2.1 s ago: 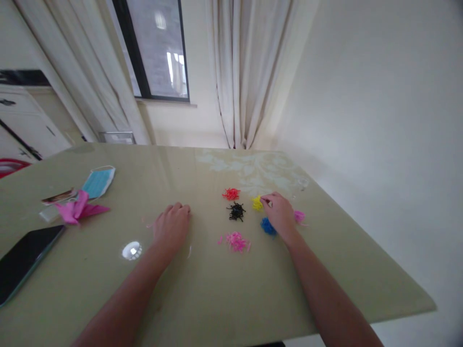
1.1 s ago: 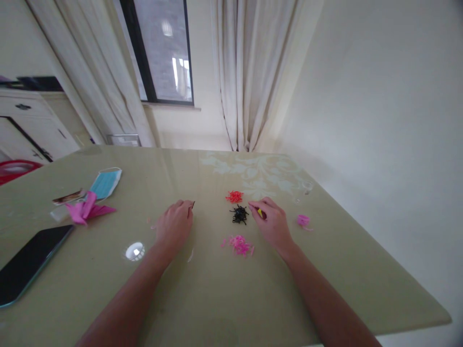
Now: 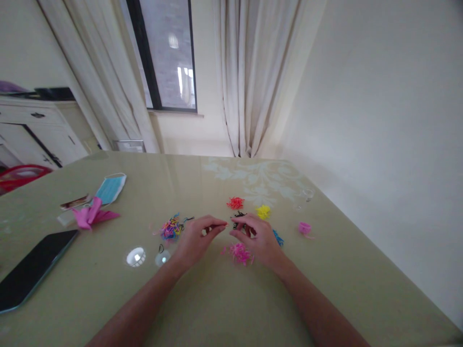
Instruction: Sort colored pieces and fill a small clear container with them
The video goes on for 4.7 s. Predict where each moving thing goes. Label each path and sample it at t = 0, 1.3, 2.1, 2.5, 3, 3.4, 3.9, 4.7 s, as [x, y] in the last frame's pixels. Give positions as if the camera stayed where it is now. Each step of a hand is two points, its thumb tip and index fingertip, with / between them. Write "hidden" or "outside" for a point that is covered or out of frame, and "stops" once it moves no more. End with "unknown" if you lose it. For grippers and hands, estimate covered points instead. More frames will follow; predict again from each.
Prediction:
red rubber band: [226, 224] [232, 229] [232, 228] [241, 217] [240, 201] hidden hidden hidden
black rubber band: hidden hidden hidden hidden hidden [213, 215] [222, 223] [247, 215]
left hand: [223, 225]/[227, 226] [229, 230]/[231, 230] [229, 229]/[230, 231] [199, 220]/[201, 218] [199, 214]/[202, 217] [214, 213]/[216, 212] [220, 220]/[221, 219] [186, 221]/[187, 221]
right hand: [231, 229]/[230, 224] [234, 231]/[233, 229] [237, 228]/[235, 229] [243, 217]/[240, 218] [241, 200]/[239, 203] [229, 220]/[227, 218] [224, 224]/[222, 226] [248, 211]/[245, 214]

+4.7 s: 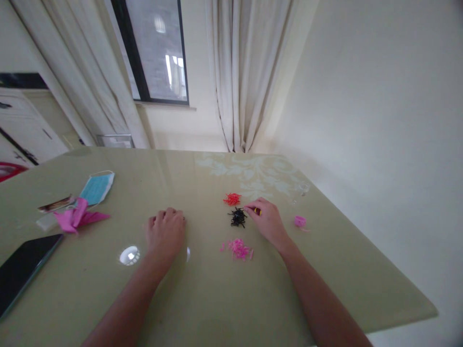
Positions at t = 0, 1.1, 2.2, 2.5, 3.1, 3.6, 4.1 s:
blue rubber band: hidden [219, 223] [224, 219] [265, 215] hidden hidden hidden
yellow rubber band: hidden hidden hidden hidden hidden [192, 205] [220, 221]
left hand: [182, 218]/[182, 219] [217, 222]/[220, 222] [211, 214]/[214, 217] [182, 217]/[182, 217] [178, 214]/[185, 213] [193, 206]/[193, 202] [217, 219]/[216, 212]
right hand: [245, 206]/[242, 209] [222, 226]/[220, 222] [231, 221]/[229, 227] [269, 218]/[265, 221] [265, 211]/[260, 211] [225, 219]/[222, 220] [221, 222]/[219, 221]

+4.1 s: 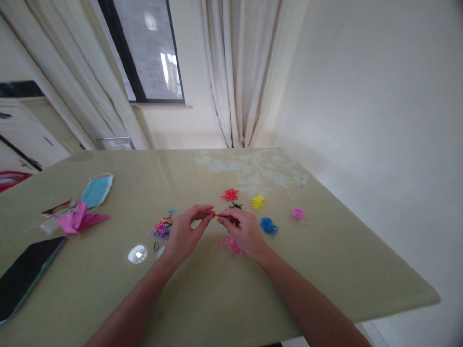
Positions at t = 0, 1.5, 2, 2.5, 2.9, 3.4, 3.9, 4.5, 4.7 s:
left hand: [213, 215]/[213, 208] [215, 214]/[215, 214] [209, 215]/[211, 215] [219, 220]/[217, 220] [219, 218]/[218, 222] [216, 216]/[216, 219] [218, 217]/[217, 218] [215, 215]/[215, 215] [213, 214]/[213, 213]
right hand: [217, 218]/[216, 217] [219, 221]/[218, 222] [216, 225]/[216, 226] [220, 217]/[221, 221] [220, 223]/[222, 227] [220, 219]/[221, 224] [218, 221]/[223, 220] [223, 217]/[223, 217] [225, 214]/[225, 214]

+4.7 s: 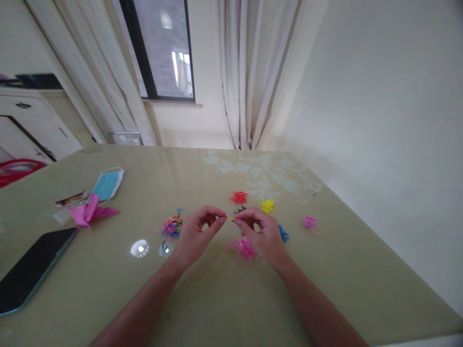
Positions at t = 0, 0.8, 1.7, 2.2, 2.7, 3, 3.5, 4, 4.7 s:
yellow rubber band: [232, 219] [272, 202] hidden hidden hidden hidden hidden hidden hidden
pink rubber band: hidden hidden [229, 221] [231, 222] [239, 224] [245, 235] [244, 236] hidden hidden
black rubber band: hidden hidden hidden hidden hidden hidden hidden [210, 214] [232, 225]
left hand: [224, 218]/[223, 216] [204, 216]/[206, 218] [228, 221]/[228, 220] [230, 223]/[230, 220] [217, 214]/[219, 216] [191, 214]/[192, 213] [199, 218]/[200, 222] [210, 212]/[211, 212] [230, 224]/[230, 224]
right hand: [237, 219]/[236, 218] [274, 203]/[269, 202] [232, 225]/[231, 225] [235, 225]/[233, 228] [243, 222]/[240, 225] [248, 234]/[244, 237] [249, 235]/[243, 239] [240, 223]/[236, 224] [235, 226]/[234, 225]

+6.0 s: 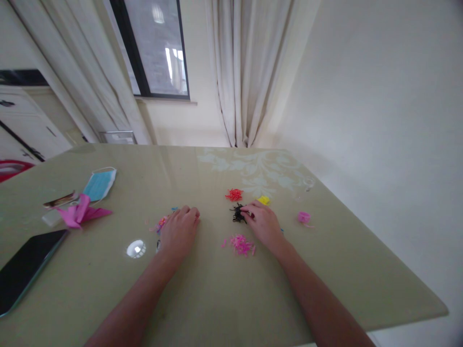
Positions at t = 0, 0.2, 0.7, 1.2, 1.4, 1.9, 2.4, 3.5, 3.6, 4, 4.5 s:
red rubber band: hidden hidden [210, 211] [226, 220] [228, 220] [229, 219] [232, 208] hidden hidden hidden hidden
left hand: [196, 218]/[198, 221] [193, 217]/[194, 221] [208, 213]/[209, 214] [223, 222]/[226, 222] [224, 222]/[226, 220] [226, 221]/[226, 220] [207, 213]/[210, 210] [219, 215]/[221, 213] [220, 217]/[221, 216] [223, 220]/[222, 221] [225, 222]/[224, 218]
right hand: [243, 212]/[239, 211] [245, 211]/[240, 210] [233, 214]/[230, 214] [228, 219]/[227, 218] [228, 218]/[227, 220] [231, 218]/[230, 220] [237, 209]/[234, 210] [226, 220]/[225, 212] [224, 223]/[223, 215] [224, 222]/[222, 220] [227, 216]/[224, 216]

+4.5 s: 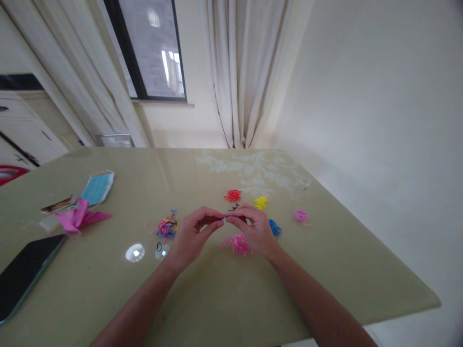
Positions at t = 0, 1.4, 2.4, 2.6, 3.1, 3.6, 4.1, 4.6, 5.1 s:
blue rubber band: [225, 220] [225, 222] [269, 221] hidden hidden hidden hidden hidden hidden
blue rubber band: hidden hidden hidden [204, 205] [233, 224] [232, 225] [232, 225] [232, 224] [262, 214]
left hand: [224, 222]/[223, 219] [224, 222]/[222, 220] [180, 209]/[183, 211] [202, 208]/[203, 207] [230, 227]/[231, 224] [230, 227]/[230, 226] [231, 228]/[229, 226] [231, 228]/[228, 224] [195, 220]/[193, 212]
right hand: [226, 217]/[223, 217] [226, 222]/[226, 228] [271, 220]/[269, 221] [266, 211]/[265, 212] [233, 227]/[232, 222] [234, 227]/[234, 225] [235, 227]/[234, 225] [235, 227]/[235, 225] [262, 214]/[262, 215]

